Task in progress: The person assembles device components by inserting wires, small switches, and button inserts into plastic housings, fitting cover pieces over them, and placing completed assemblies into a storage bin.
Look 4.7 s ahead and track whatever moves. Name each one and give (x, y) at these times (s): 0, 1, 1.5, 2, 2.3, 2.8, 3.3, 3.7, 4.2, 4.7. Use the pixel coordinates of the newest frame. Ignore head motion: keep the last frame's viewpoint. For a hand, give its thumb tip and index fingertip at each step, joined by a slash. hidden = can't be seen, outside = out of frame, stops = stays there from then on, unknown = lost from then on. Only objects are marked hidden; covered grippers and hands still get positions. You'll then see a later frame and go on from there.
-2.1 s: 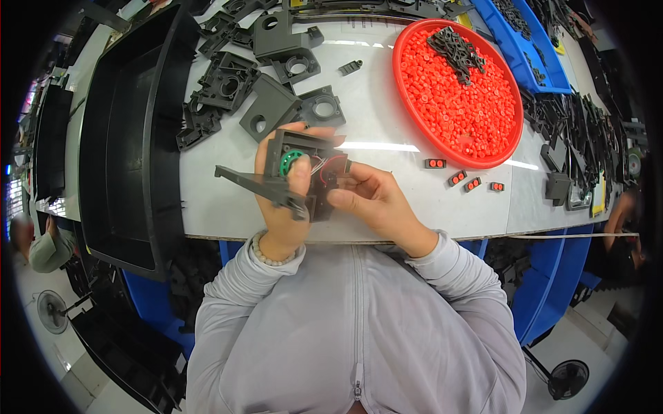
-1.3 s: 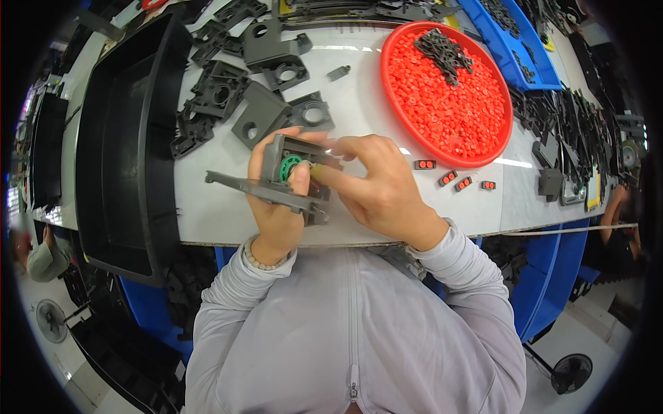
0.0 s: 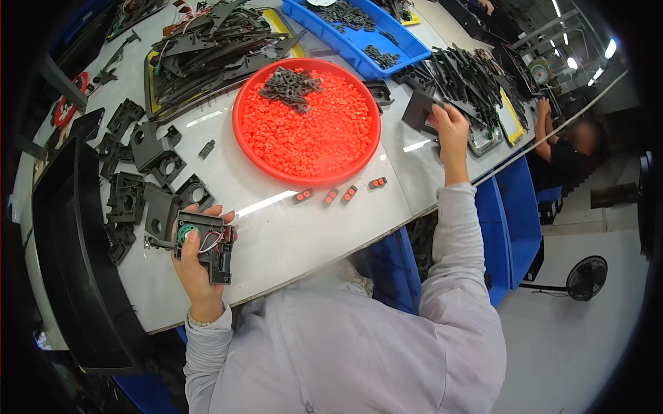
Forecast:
gray housing with long arm and green speaker: (204, 243) (220, 248) (205, 253) (207, 249) (188, 253) (194, 259) (187, 256) (197, 257) (178, 230) (45, 251)
gray L-shaped cover: (420, 112) (420, 134) (232, 244) (227, 253) (211, 251) (200, 256) (190, 254) (201, 255) (186, 240) (51, 247)
left hand: (191, 229)/(195, 206) (194, 236)/(211, 200) (173, 292)/(214, 203) (196, 294)/(206, 205) (173, 288)/(200, 210) (154, 287)/(193, 212) (158, 256)/(180, 209) (172, 269)/(189, 208) (142, 240)/(174, 202) (40, 250)/(37, 240)
right hand: (436, 106)/(431, 105) (418, 142)/(424, 115) (248, 267)/(210, 211) (236, 269)/(200, 220) (242, 288)/(200, 208) (238, 292)/(212, 220) (228, 293)/(207, 218) (215, 248)/(207, 234) (198, 278)/(204, 212) (233, 279)/(207, 226)

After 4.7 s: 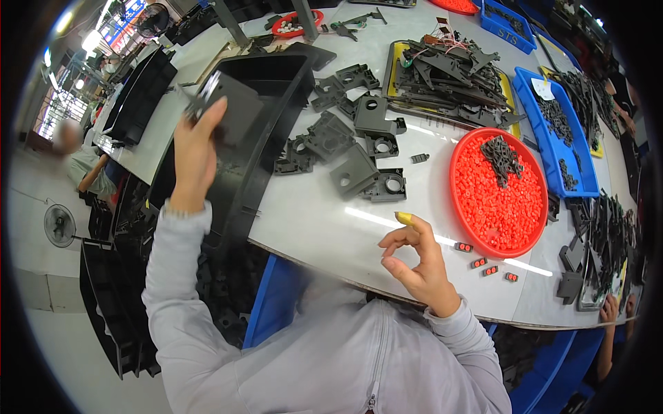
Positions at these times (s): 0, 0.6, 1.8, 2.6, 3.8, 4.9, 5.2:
gray housing with long arm and green speaker: (223, 109) (278, 74) (282, 68) stops
gray L-shaped cover: (232, 112) (277, 79) hidden hidden hidden hidden hidden
gray housing with round hole: (352, 172) (352, 172) (354, 170) (345, 195) (332, 209) (351, 223) (331, 250)
long gray plastic arm with wired components: hidden hidden hidden (427, 177) (408, 204) (358, 239) (343, 291)
left hand: (220, 104)/(219, 95) (285, 84)/(274, 79) (363, 198)/(356, 158) (311, 190)/(341, 176) (346, 231)/(343, 170) (370, 266)/(372, 201) (359, 280)/(355, 217)
right hand: (380, 265)/(397, 214) (487, 236)/(495, 212) outside (445, 203)/(446, 184) (421, 229)/(421, 213) (458, 195)/(443, 191) (484, 216)/(481, 207)

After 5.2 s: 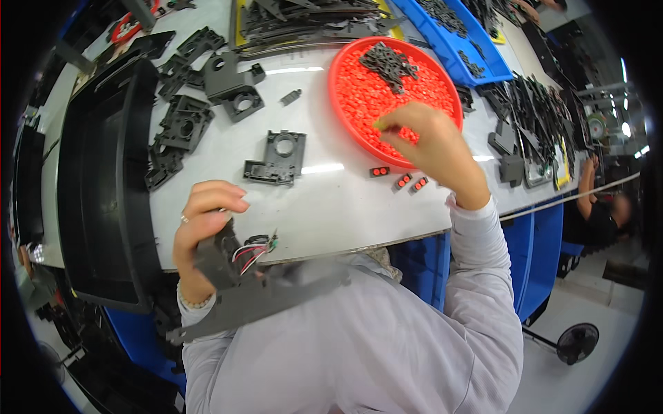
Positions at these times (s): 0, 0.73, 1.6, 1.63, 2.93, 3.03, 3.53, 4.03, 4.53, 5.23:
gray housing with round hole: (223, 259) (241, 242) (257, 212) (258, 211) (250, 200) (248, 201) (245, 198) (247, 189) (251, 199) (257, 200)
long gray plastic arm with wired components: (261, 298) (214, 289) (256, 248) (258, 247) (225, 193) (221, 190) (210, 198) (205, 186) (221, 218) (225, 231)
insert with two red buttons: (379, 171) hidden (299, 206) (297, 205) (282, 200) (285, 202) (279, 199) (280, 185) hidden hidden
left hand: (274, 272)/(226, 209) (234, 323)/(234, 178) (274, 287)/(267, 149) (278, 287)/(269, 150) (253, 238)/(255, 141) (250, 235)/(255, 136) (245, 215)/(248, 135) (258, 195)/(239, 134) (263, 196)/(248, 138) (269, 220)/(253, 144)
right hand: (391, 133)/(384, 126) (388, 188)/(383, 172) (336, 216)/(317, 208) (335, 219)/(315, 208) (313, 214)/(306, 177) (310, 230)/(295, 197) (304, 226)/(294, 237) (306, 239)/(305, 219) (321, 204)/(322, 182) (314, 200)/(311, 185)

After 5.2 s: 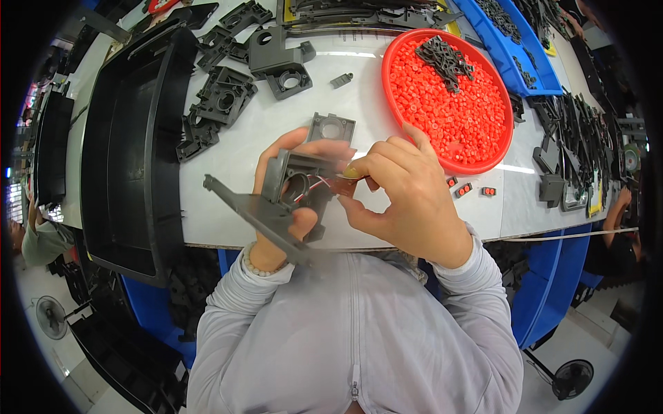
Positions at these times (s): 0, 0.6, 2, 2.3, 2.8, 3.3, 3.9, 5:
gray housing with round hole: (298, 188) (304, 190) (312, 185) (317, 185) (313, 185) (291, 175) (291, 180) (293, 187)
long gray plastic arm with wired components: (259, 217) (276, 223) (280, 183) (291, 178) (276, 170) (238, 168) (241, 188) (257, 203)
left hand: (310, 213)/(299, 126) (322, 222)/(300, 133) (298, 234)/(327, 135) (292, 229)/(338, 142) (321, 180)/(324, 143) (280, 155)/(292, 119) (290, 163)/(291, 124) (292, 168)/(288, 136)
right hand: (357, 193)/(357, 178) (343, 197)/(348, 178) (343, 242)/(331, 218) (336, 196)/(331, 187) (325, 177)/(323, 163) (389, 163)/(391, 128) (380, 169)/(379, 164) (323, 204)/(322, 202)

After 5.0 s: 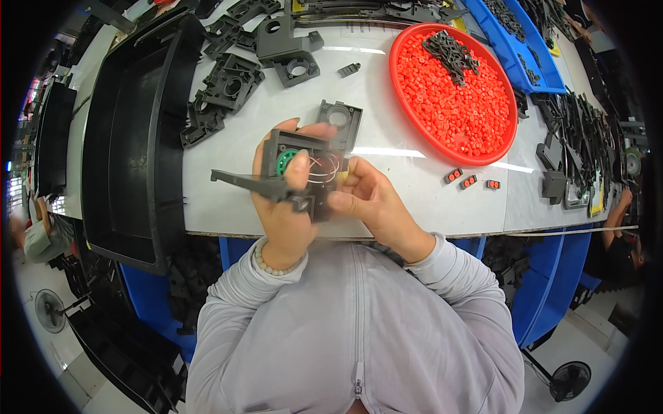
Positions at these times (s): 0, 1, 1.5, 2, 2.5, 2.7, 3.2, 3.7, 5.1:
gray housing with round hole: (300, 171) (297, 163) (301, 159) (305, 159) (295, 161) (307, 155) (306, 158) (315, 170) hidden
long gray plastic arm with wired components: (263, 186) (271, 187) (255, 166) (264, 166) (269, 182) (268, 168) (250, 152) (261, 165) hidden
left hand: (301, 151)/(297, 121) (299, 150)/(290, 117) (294, 141)/(292, 114) (300, 140)/(299, 114) (298, 147)/(289, 117) (301, 142)/(296, 114) (295, 136)/(299, 109) (311, 152)/(312, 120) unknown
right hand: (330, 190)/(329, 189) (316, 183)/(315, 172) (358, 178)/(340, 155) (365, 178)/(338, 155) (336, 206)/(308, 174) (341, 201)/(315, 167) (468, 193)/(465, 179) (525, 144)/(529, 133) (526, 164)/(534, 154)

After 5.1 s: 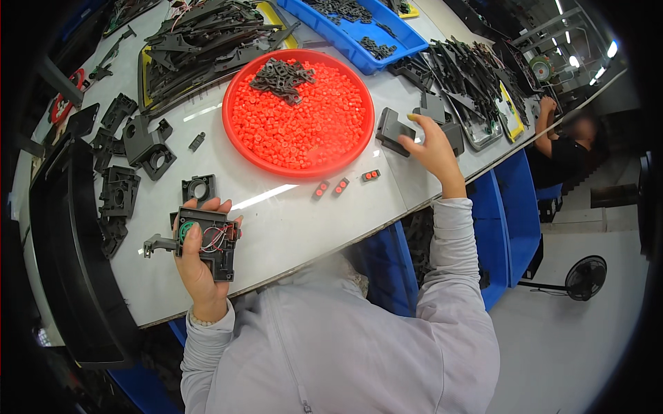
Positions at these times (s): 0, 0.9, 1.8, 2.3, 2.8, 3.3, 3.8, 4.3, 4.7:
long gray plastic arm with wired components: hidden (142, 256) (154, 266) (148, 261) (156, 254) (162, 252) (148, 254) (137, 255) (128, 255)
gray L-shaped cover: (396, 131) (256, 241) (251, 234) (248, 230) (199, 251) (196, 249) (187, 247) (185, 251) (178, 249)
right hand: (407, 136)/(413, 122) (293, 232)/(250, 226) (249, 242)/(228, 217) (258, 237)/(238, 200) (221, 260)/(175, 225) (215, 260)/(171, 231) (231, 286)/(191, 210) (225, 285)/(193, 219) (215, 284)/(186, 217)

